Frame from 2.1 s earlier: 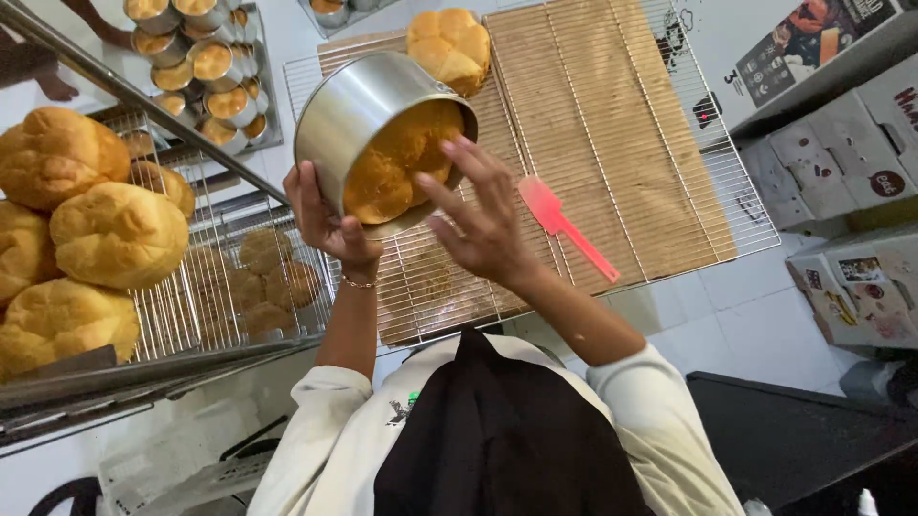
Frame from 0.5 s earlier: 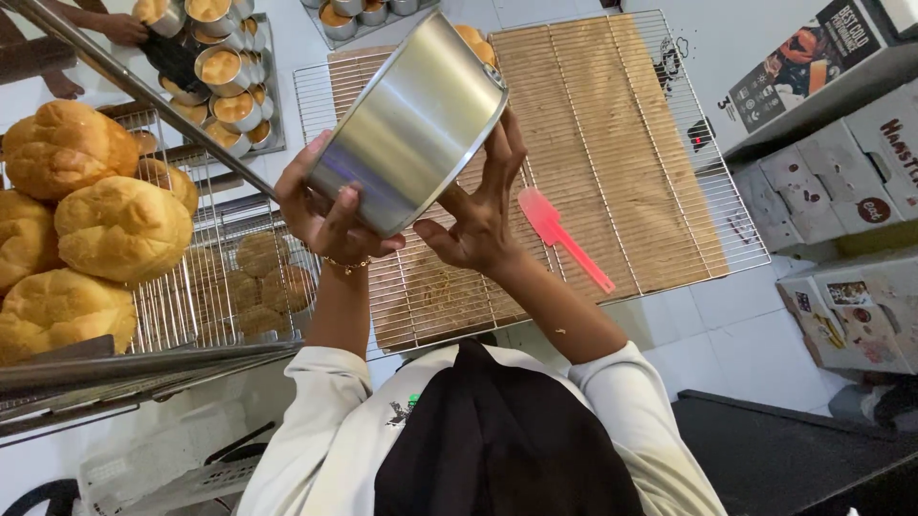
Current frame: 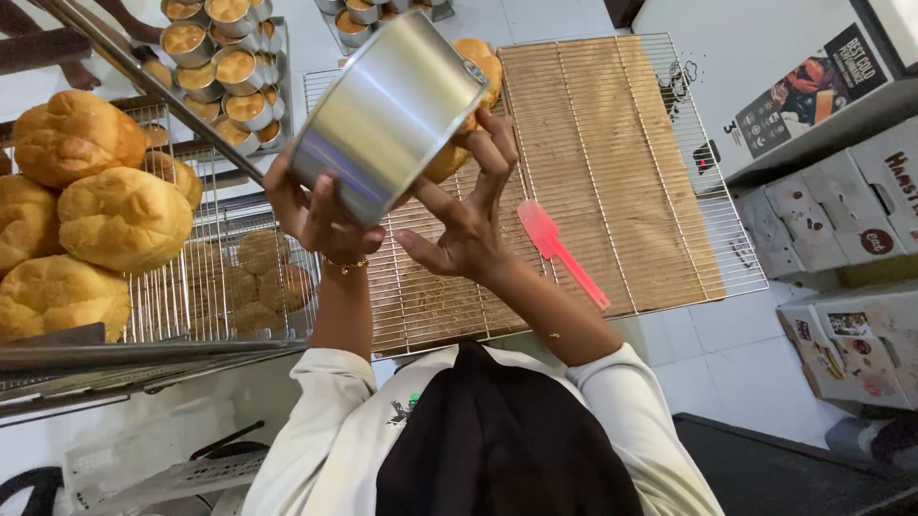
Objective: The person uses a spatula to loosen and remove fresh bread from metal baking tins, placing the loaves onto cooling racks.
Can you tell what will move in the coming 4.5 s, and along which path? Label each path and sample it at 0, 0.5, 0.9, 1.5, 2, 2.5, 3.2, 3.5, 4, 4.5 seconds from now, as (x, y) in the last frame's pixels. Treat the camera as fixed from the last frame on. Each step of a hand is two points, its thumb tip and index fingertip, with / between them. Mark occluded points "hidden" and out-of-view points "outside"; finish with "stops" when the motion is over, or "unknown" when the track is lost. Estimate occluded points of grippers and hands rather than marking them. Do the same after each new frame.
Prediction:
round metal baking tin: (390, 118) (418, 156) (435, 229) (392, 239) (432, 308) (454, 307) stops
round golden bread loaf: (448, 152) (468, 186) (485, 254) (484, 257) (510, 199) (459, 222) (406, 162) (329, 111) (323, 102) (328, 95)
left hand: (380, 242)/(329, 176) (424, 241)/(382, 191) (454, 296)/(415, 279) (393, 271)/(340, 266) (384, 291)/(380, 291) (396, 223)/(392, 206) (376, 155)/(362, 144) (272, 101)/(283, 88) (265, 100)/(262, 84) (289, 113)/(274, 103)
right hand: (393, 230)/(404, 171) (515, 185)/(443, 166) (515, 220)/(469, 202) (553, 197)/(512, 185) (524, 176)/(516, 155) (519, 187)/(508, 178) (438, 146)/(440, 133) (366, 80)/(349, 78) (357, 71)/(356, 67) (378, 110)/(373, 102)

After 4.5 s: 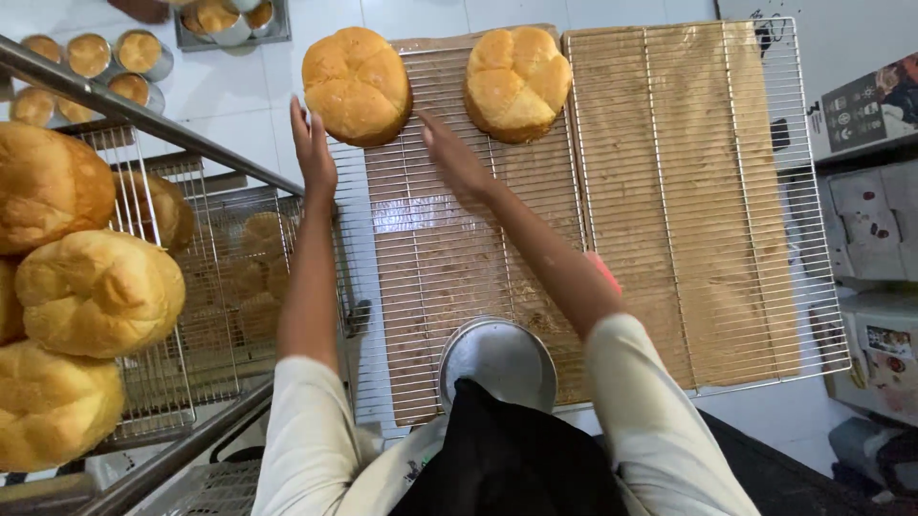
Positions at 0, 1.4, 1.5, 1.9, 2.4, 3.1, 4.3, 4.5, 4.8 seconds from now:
round metal baking tin: (496, 368) (503, 371) (496, 376) (450, 403) (407, 430) outside outside outside outside
pink spatula: (605, 274) (669, 311) (666, 304) (655, 260) (620, 262) (523, 323) stops
wire cooling rack: (700, 204) (700, 204) (700, 204) (727, 178) (716, 262) stops
left hand: (314, 116)/(294, 95) (451, 379)/(447, 347) (443, 382)/(437, 356) (391, 408)/(384, 385) (349, 441)/(341, 417) outside outside outside outside
right hand: (425, 130)/(418, 109) (638, 313)/(665, 289) (642, 307)/(667, 282) (634, 266)/(655, 240) (594, 279)/(620, 256) outside outside outside outside

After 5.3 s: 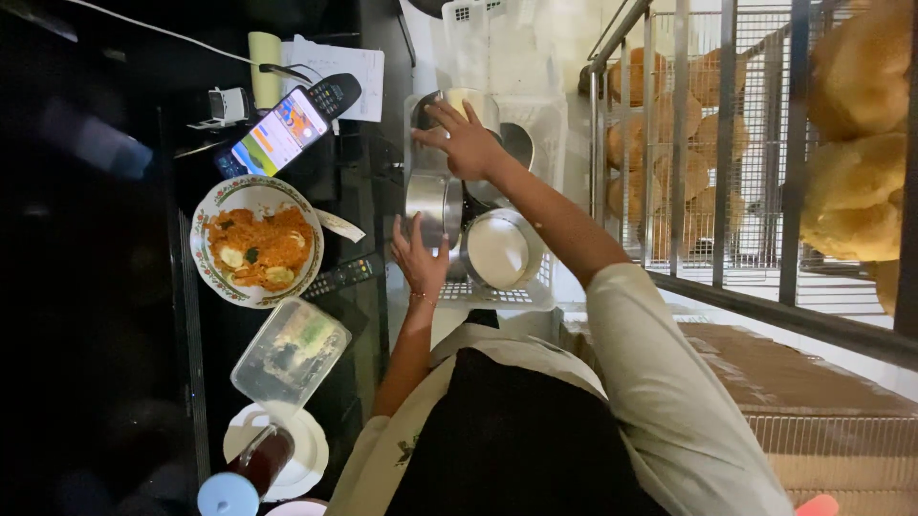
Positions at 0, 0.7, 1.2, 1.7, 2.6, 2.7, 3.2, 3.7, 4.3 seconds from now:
pink spatula: (818, 506) (818, 506) (818, 506) (818, 506) (818, 506) (818, 506) (818, 506) (878, 481) (896, 470)
wire cooling rack: (829, 466) (829, 466) (829, 466) (829, 466) (829, 466) (829, 466) (829, 466) (829, 466) outside
left hand: (445, 237)/(419, 212) (699, 409)/(735, 403) outside outside outside outside outside outside outside
right hand: (456, 158)/(413, 132) (561, 258)/(550, 250) (805, 391)/(803, 377) outside outside outside outside outside outside

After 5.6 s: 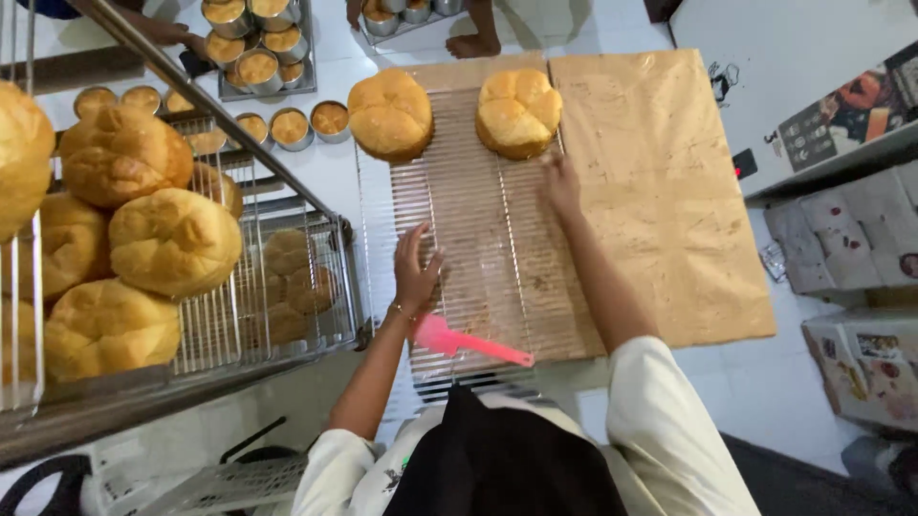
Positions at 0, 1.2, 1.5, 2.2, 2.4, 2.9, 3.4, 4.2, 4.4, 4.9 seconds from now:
round golden bread loaf: (390, 113) (390, 113) (390, 113) (425, 107) stops
pale lobed round bread loaf: (518, 112) (488, 190) (489, 185) (488, 167) stops
wire cooling rack: (466, 236) (511, 241) (511, 241) (511, 241) (511, 241) (511, 241) (516, 240) (517, 238) (517, 236) (514, 228)
left hand: (440, 249)/(425, 224) (464, 190)/(445, 172) (466, 181)/(446, 165) (373, 126)/(367, 114) (361, 116)/(361, 103) (375, 174)/(385, 161) (417, 300)/(425, 308) (410, 295)/(417, 303) (406, 295)/(417, 303) (405, 277)/(416, 284)
right hand: (546, 160)/(548, 150) (538, 176)/(526, 161) (532, 174)/(527, 160) (455, 85)/(471, 67) (441, 87)/(461, 72) (485, 225)/(484, 191) (527, 379)/(532, 345) (529, 365)/(532, 345) (529, 365)/(529, 344) (527, 344)/(526, 324)

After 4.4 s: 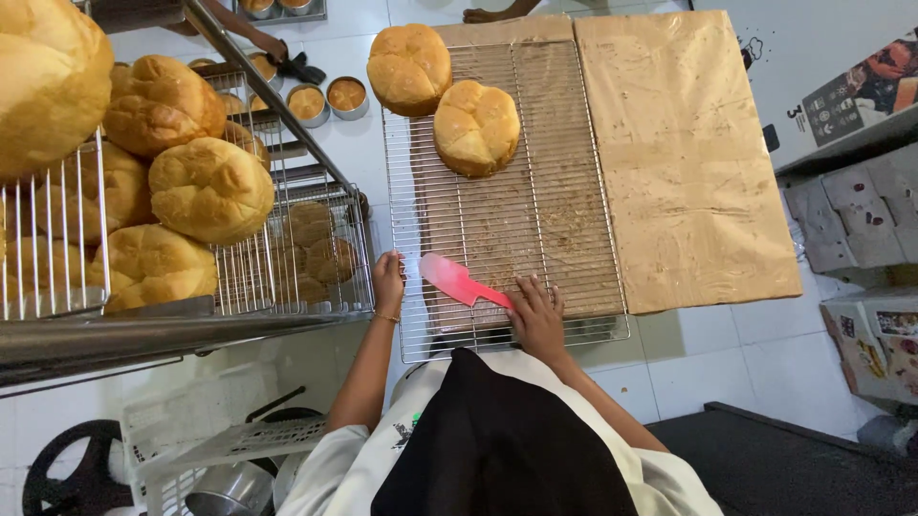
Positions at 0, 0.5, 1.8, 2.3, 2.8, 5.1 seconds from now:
round metal tin with bread: hidden hidden hidden hidden (758, 126) (674, 110)
left hand: (393, 250)/(404, 259) (392, 234)/(403, 241) (384, 231)/(394, 234) (391, 216)/(394, 218) (399, 227)/(397, 216) (380, 226)/(372, 218)
right hand: (508, 311)/(509, 291) (507, 291)/(507, 272) (516, 293)/(521, 277) (540, 304)/(549, 290) (546, 311)/(550, 294) (813, 98)/(773, 92)

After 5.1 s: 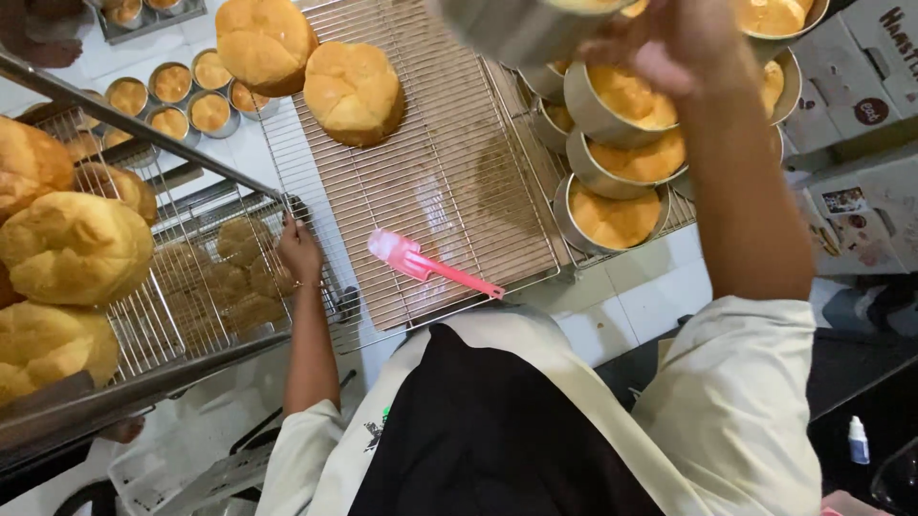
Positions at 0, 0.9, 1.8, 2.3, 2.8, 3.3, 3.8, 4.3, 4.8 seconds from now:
pink spatula: (432, 267) (432, 267) (488, 178) (465, 150) (458, 156) (454, 198) (433, 258) (402, 287) (340, 293)
round metal tin with bread: (531, 22) (364, 237) (363, 189) (372, 173) (371, 178) (387, 190) (372, 192) (352, 206) (338, 191)
left hand: (299, 221)/(290, 214) (310, 259)/(321, 243) (311, 217)/(285, 186) (342, 216)/(283, 167) (359, 211)/(302, 184) (384, 217)/(329, 197) (361, 232)/(314, 204) (318, 263)/(281, 229) (290, 278)/(252, 229)
right hand: outside (436, 255)/(425, 212) (517, 193)/(489, 161) (479, 163)/(441, 116) (461, 159)/(446, 135) (459, 214)/(473, 218) (422, 252)/(423, 271) (403, 283)/(391, 301) (337, 278)/(326, 293)

